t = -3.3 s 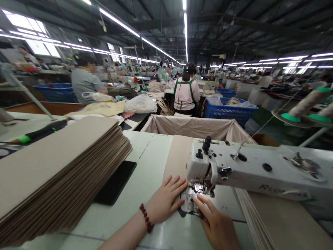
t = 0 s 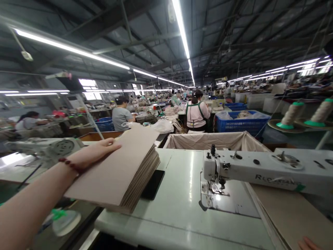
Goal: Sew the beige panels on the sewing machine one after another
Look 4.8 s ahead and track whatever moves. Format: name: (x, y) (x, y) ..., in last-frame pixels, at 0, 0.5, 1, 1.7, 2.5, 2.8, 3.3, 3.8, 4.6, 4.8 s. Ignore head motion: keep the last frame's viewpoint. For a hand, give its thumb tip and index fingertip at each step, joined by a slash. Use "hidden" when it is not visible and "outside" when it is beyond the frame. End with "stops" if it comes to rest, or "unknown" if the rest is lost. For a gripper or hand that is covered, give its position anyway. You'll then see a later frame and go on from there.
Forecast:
beige fabric panel: (119, 163) (121, 167) (135, 158) stops
beige fabric panel: (291, 219) (249, 223) (214, 227) (199, 216) (198, 215) (197, 209) (197, 201) (198, 189) (196, 173) (196, 170)
left hand: (122, 142)/(114, 148) (130, 144)/(122, 150) (200, 237)/(207, 225) (197, 210)/(203, 195) (197, 207)/(202, 194) (198, 209)/(203, 197) (197, 209)/(204, 199) (197, 211)/(204, 200) (202, 209)/(207, 194) (203, 204)/(207, 190)

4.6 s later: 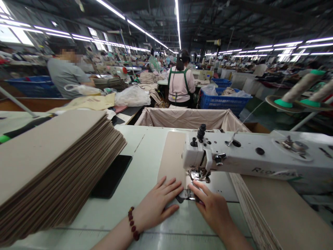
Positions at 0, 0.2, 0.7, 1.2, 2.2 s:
beige fabric panel: (173, 161) (174, 157) (174, 151) (174, 153) (158, 236)
left hand: (177, 208)/(186, 189) (179, 200)/(186, 182) (180, 191)/(186, 174) (180, 191)/(183, 171) (161, 244)/(177, 236)
right hand: (202, 201)/(190, 185) (203, 201)/(190, 185) (203, 201)/(190, 185) (202, 200)/(190, 185) outside/(216, 240)

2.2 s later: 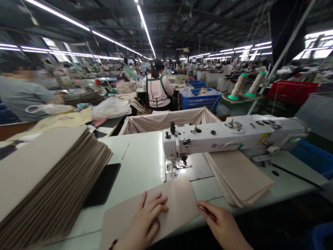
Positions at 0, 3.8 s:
beige fabric panel: (150, 212) (34, 166)
beige fabric panel: (239, 172) (152, 201)
left hand: (155, 222)/(167, 212) (159, 211)/(164, 192)
right hand: (205, 213)/(196, 205) (174, 194)/(162, 185)

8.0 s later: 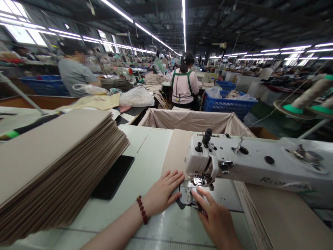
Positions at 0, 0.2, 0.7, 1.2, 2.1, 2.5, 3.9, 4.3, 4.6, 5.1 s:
beige fabric panel: (177, 154) (177, 154) (177, 153) (177, 152) (154, 223) (150, 220) (47, 153) (49, 149) stops
beige fabric panel: (289, 221) (289, 221) (289, 221) (289, 221) (289, 221) (289, 221) (289, 221) (289, 221) (242, 227) (167, 238)
right hand: (205, 210)/(193, 192) (205, 211)/(193, 192) (205, 210)/(193, 192) (204, 210)/(193, 193) outside outside unknown

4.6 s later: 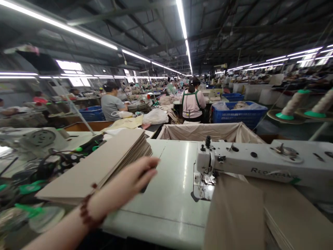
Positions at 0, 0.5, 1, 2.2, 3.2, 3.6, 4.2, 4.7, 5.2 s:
beige fabric panel: (243, 215) (186, 217) (190, 210) (188, 199) (190, 177) (189, 169) (190, 159) stops
left hand: (156, 174)/(157, 162) (186, 213)/(192, 198) (190, 200)/(197, 188) (191, 202)/(198, 191) (190, 214)/(198, 200) (193, 205)/(200, 192) (196, 190)/(200, 177) stops

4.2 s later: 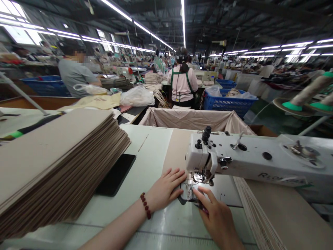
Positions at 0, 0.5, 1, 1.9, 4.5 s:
beige fabric panel: (177, 153) (178, 152) (178, 152) (156, 193) (3, 166)
left hand: (183, 191)/(189, 176) (184, 191)/(190, 175) (184, 191)/(190, 174) (168, 182)/(170, 171) (8, 121)/outside

